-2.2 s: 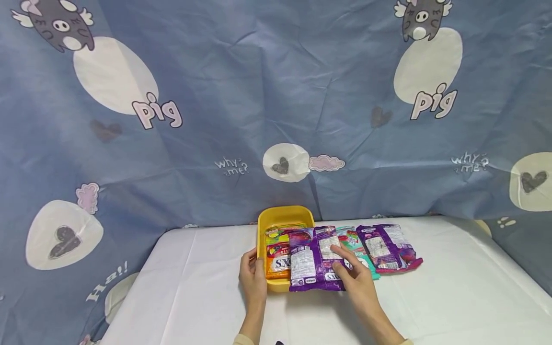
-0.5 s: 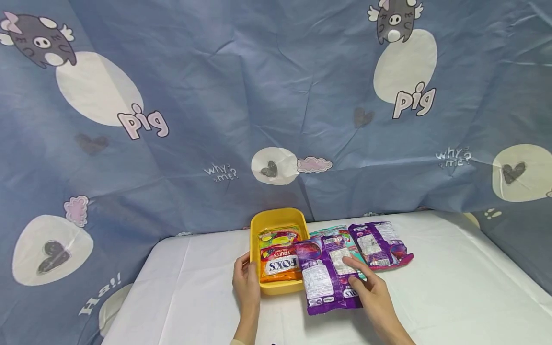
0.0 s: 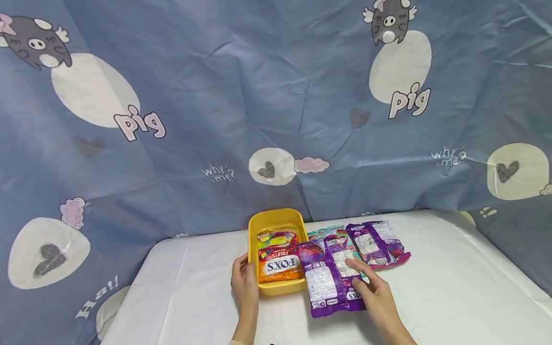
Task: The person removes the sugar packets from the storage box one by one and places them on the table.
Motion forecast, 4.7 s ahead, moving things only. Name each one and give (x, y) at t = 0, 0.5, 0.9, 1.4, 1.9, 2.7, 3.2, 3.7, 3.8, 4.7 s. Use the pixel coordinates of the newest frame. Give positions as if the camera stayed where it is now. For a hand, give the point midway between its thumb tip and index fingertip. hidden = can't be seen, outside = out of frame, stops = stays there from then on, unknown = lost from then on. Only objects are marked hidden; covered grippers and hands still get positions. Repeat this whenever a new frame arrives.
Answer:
purple candy packet: (333, 276) (336, 278) (341, 280) (346, 282) (348, 288) (351, 304) (351, 306) (351, 305) (351, 305) (341, 297)
right hand: (344, 270) (349, 271) (354, 274) (360, 276) (362, 280) (365, 296) (366, 302) (367, 300) (370, 298) (358, 276)

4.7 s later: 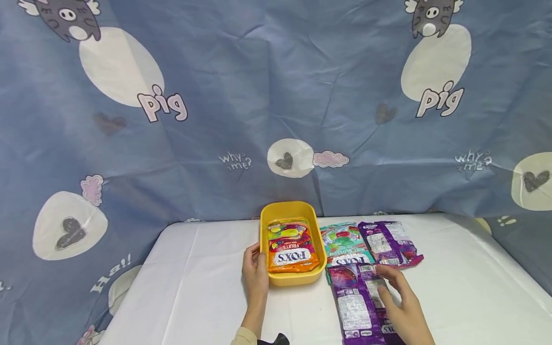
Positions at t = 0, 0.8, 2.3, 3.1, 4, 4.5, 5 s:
right hand: (371, 275) (335, 258) (294, 239) (292, 236) (288, 235) stops

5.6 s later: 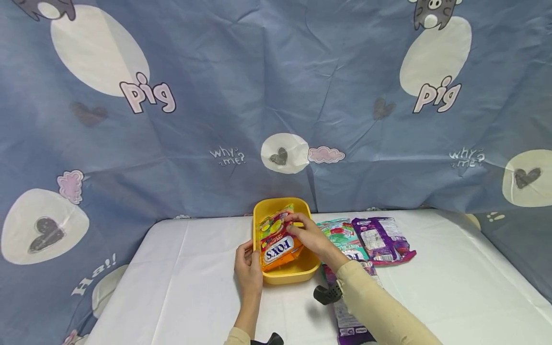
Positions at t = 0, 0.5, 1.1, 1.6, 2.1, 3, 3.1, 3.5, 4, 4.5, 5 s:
orange Fox's Fruits candy packet: (280, 239) (281, 240) (283, 240) (284, 242) (287, 240) (303, 239) (305, 239) (312, 241) (322, 242) (327, 246) (334, 250)
right hand: (280, 223) (282, 221) (284, 222) (286, 221) (292, 221) (311, 221) (314, 222) (320, 223) (331, 226) (337, 230) (344, 234)

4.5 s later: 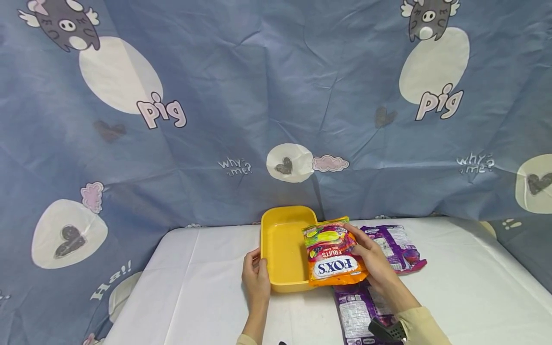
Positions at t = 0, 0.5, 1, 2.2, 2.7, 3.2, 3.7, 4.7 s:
orange Fox's Fruits candy packet: (333, 253) (340, 258) (347, 262) (361, 265) (369, 267) (376, 272) (382, 277) (399, 290)
right hand: (342, 237) (349, 241) (356, 244) (372, 248) (379, 249) (386, 252) (392, 258) (410, 271)

